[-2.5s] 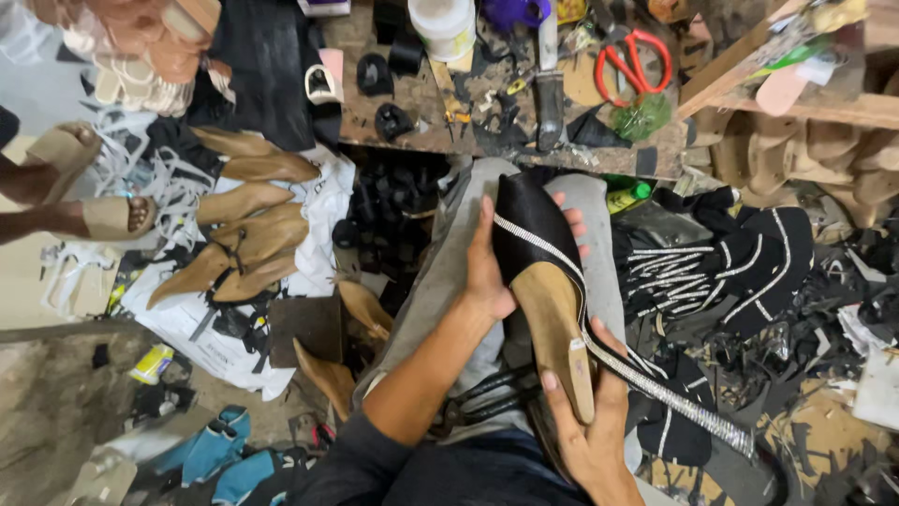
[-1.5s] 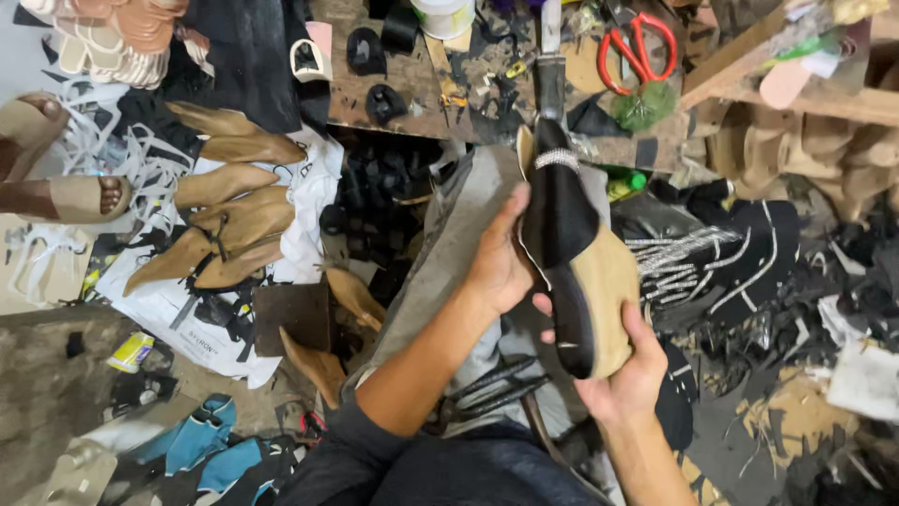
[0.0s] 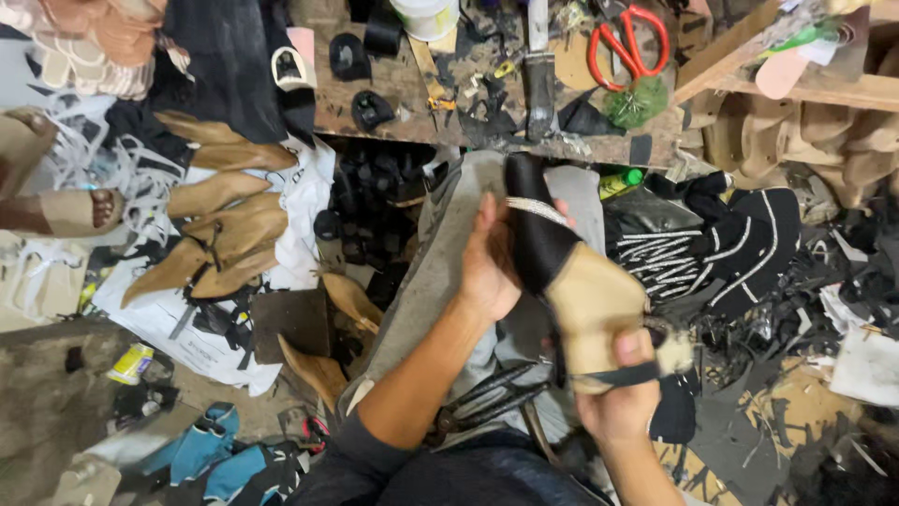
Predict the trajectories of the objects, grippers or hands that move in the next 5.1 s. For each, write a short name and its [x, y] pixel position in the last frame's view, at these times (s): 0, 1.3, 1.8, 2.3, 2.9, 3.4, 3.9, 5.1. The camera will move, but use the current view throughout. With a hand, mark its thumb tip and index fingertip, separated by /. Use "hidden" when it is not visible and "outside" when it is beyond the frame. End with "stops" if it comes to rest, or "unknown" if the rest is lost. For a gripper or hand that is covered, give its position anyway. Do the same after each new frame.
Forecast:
black shoe with rhinestone strap on wooden last: [573, 278] [443, 212] [488, 226] [463, 212] [454, 214] [435, 211] [453, 224] [531, 322]
cobbler's hammer with black handle: [559, 447] [559, 447] [559, 447] [573, 469] [805, 503] outside [543, 399] hidden
left hand: [484, 195]/[547, 184] [448, 210]/[424, 180] [432, 220]/[473, 163] [418, 184]/[465, 179] [411, 186]/[455, 182] [391, 189]/[439, 183] [409, 199]/[458, 200] [485, 209]/[544, 232]
right hand: [629, 337]/[601, 297] [603, 135]/[604, 112] [588, 282]/[544, 272] [602, 458]/[570, 406] outside/[761, 496] [670, 493]/[603, 449] [536, 404]/[528, 367] [542, 401]/[574, 340]

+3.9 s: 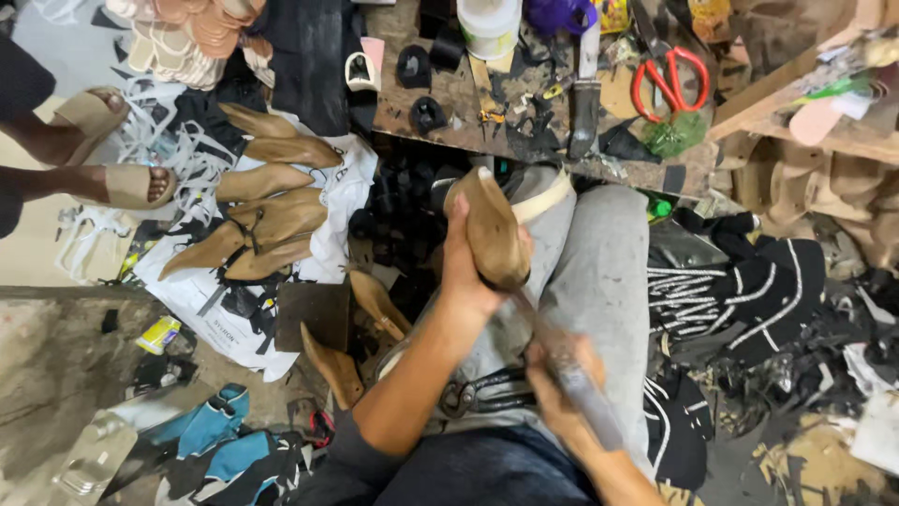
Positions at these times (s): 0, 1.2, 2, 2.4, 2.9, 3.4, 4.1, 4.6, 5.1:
black shoe with rhinestone strap on wooden last: [490, 228] [560, 322] [574, 285] [625, 334] [640, 360] [565, 256] [508, 218] [501, 232] [496, 219]
cobbler's hammer with black handle: [573, 382] hidden hidden [584, 463] [584, 463] [584, 463] [733, 444] [724, 490] [595, 413]
left hand: [452, 199]/[497, 206] [525, 213]/[579, 240] [535, 186]/[577, 206] [610, 283]/[610, 250] [655, 324]/[645, 273] [559, 253]/[594, 256] [461, 175]/[514, 186] [459, 191]/[517, 205] [470, 192]/[506, 190]
right hand: [560, 396]/[555, 361] [564, 399]/[600, 344] [593, 357]/[621, 301] [672, 372]/[642, 334] [623, 378]/[578, 358] [586, 386]/[622, 323] [696, 440]/[707, 415] [645, 460]/[634, 442] [578, 404]/[584, 387]

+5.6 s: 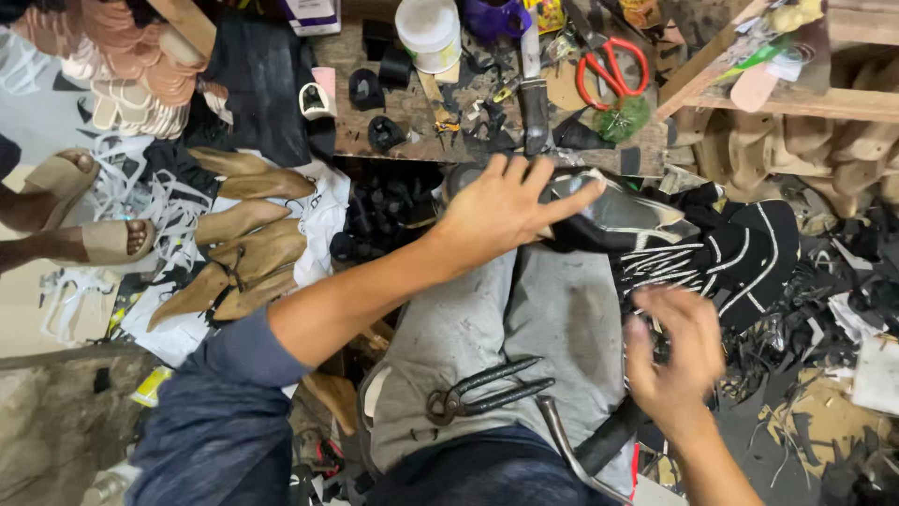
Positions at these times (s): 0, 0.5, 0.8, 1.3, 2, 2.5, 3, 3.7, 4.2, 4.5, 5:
black shoe with rhinestone strap on wooden last: [583, 211] [571, 216] [570, 218] [544, 217] [544, 229] [542, 226] [542, 227] [540, 219] [519, 217] [518, 216] [530, 210]
left hand: [543, 230]/[604, 180] [541, 216]/[580, 158] [532, 248]/[587, 150] [509, 250]/[498, 176] [498, 255]/[488, 198] [497, 253]/[487, 197] [497, 252]/[486, 196] [505, 247]/[496, 188] [507, 251]/[489, 185] [509, 250]/[492, 184] [505, 243]/[492, 181]
right hand: [636, 318]/[643, 300] [587, 286]/[555, 220] [588, 280]/[545, 226] [584, 283]/[536, 225] [650, 127]/[643, 115] [630, 129]/[630, 122] [638, 120]/[640, 111] [559, 174]/[556, 163] [502, 199]/[503, 192] [499, 216]/[497, 207] [508, 239]/[489, 215]

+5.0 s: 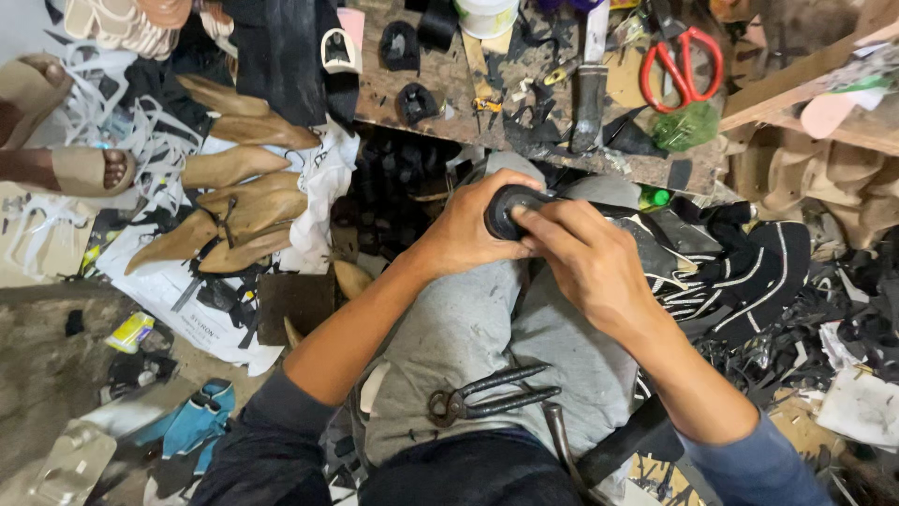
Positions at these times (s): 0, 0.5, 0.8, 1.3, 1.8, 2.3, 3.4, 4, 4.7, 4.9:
black shoe with rhinestone strap on wooden last: [576, 225] [580, 240] [592, 233] [594, 230] [596, 237] [603, 238] [478, 207] [532, 297] [582, 294] [536, 273]
cobbler's hammer with black handle: [604, 457] [600, 468] [667, 341] [592, 281] [593, 283] [586, 273] [582, 470] stops
left hand: [537, 252]/[535, 184] [537, 255]/[531, 186] [545, 257]/[541, 187] [543, 255]/[539, 187] [544, 253]/[541, 185] [543, 252]/[539, 188] [436, 167]/[509, 183] [497, 308]/[567, 316] [520, 318]/[531, 239] [526, 254]/[526, 216]
right hand: [547, 255]/[533, 228] [632, 476]/[596, 422] [639, 362]/[633, 332] [561, 305]/[562, 289] [560, 296]/[559, 293] [559, 291]/[567, 269] [542, 376]/[539, 377] [620, 312]/[612, 294] [589, 370]/[565, 328] [577, 326]/[544, 320]

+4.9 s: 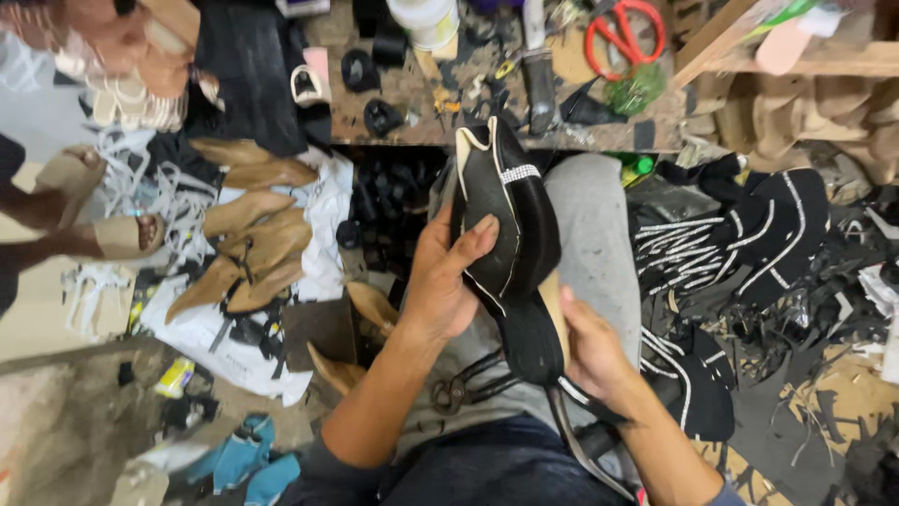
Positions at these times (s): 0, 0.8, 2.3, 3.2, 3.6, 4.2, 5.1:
black shoe with rhinestone strap on wooden last: [514, 250] [589, 171] [584, 196] [582, 191] [581, 190] [576, 193] [574, 196]
metal pincers with dark handles: [478, 382] [647, 248] [657, 248] [610, 222] [619, 218] stops
left hand: [486, 227]/[488, 196] [612, 177]/[610, 121] [596, 196]/[610, 151] [581, 179]/[603, 135] [580, 175]/[599, 132] [579, 171]/[592, 142] [579, 169]/[594, 138]
right hand: [569, 299]/[539, 300] [607, 283]/[630, 268] [647, 238]/[625, 254] [623, 248]/[630, 234] [622, 238]/[639, 225] [626, 240]/[632, 224] [637, 238]/[644, 216]

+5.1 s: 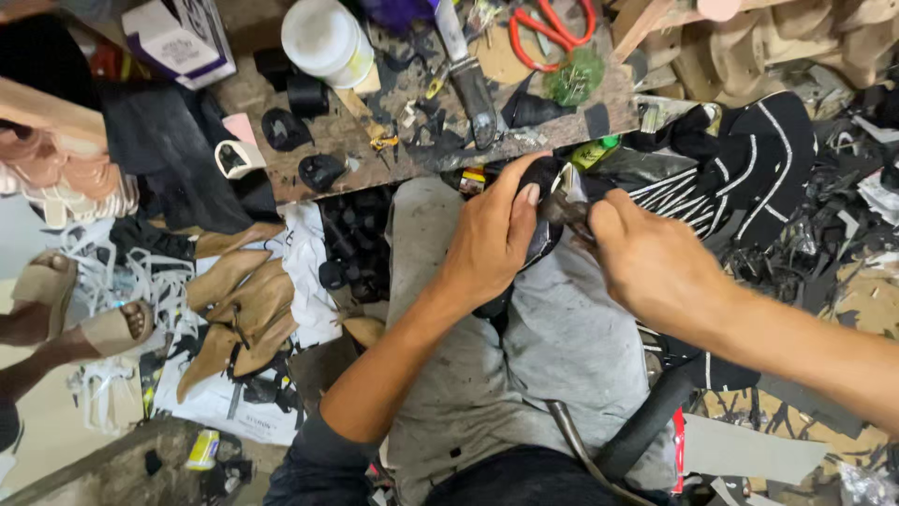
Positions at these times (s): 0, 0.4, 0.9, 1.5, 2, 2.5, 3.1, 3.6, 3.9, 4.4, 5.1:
black shoe with rhinestone strap on wooden last: [531, 222] [532, 226] [529, 230] [532, 221] [531, 231] [532, 233] [536, 242] [538, 249] [534, 246] [526, 244] [530, 255]
metal pincers with dark handles: [582, 221] [580, 212] [584, 215] [573, 261] [602, 231] [619, 197] [600, 258] [584, 233] [580, 233] [571, 230] [586, 227]
left hand: [529, 194]/[537, 155] [530, 194]/[536, 158] [528, 190]/[539, 161] [525, 203]/[536, 155] [527, 205]/[535, 155] [531, 205]/[536, 156] [529, 215]/[539, 169] [532, 224]/[545, 176] [532, 221]/[544, 177] [529, 209]/[542, 179] [529, 218]/[540, 193]
right hand: [610, 244]/[610, 222] [596, 255]/[603, 227] [623, 243]/[614, 219] [578, 296]/[590, 279] [561, 277]/[585, 266] [571, 217]/[599, 229] [620, 295]/[590, 276] [645, 279]/[595, 237] [641, 264]/[591, 229] [616, 252]/[611, 229] [589, 263]/[589, 253]

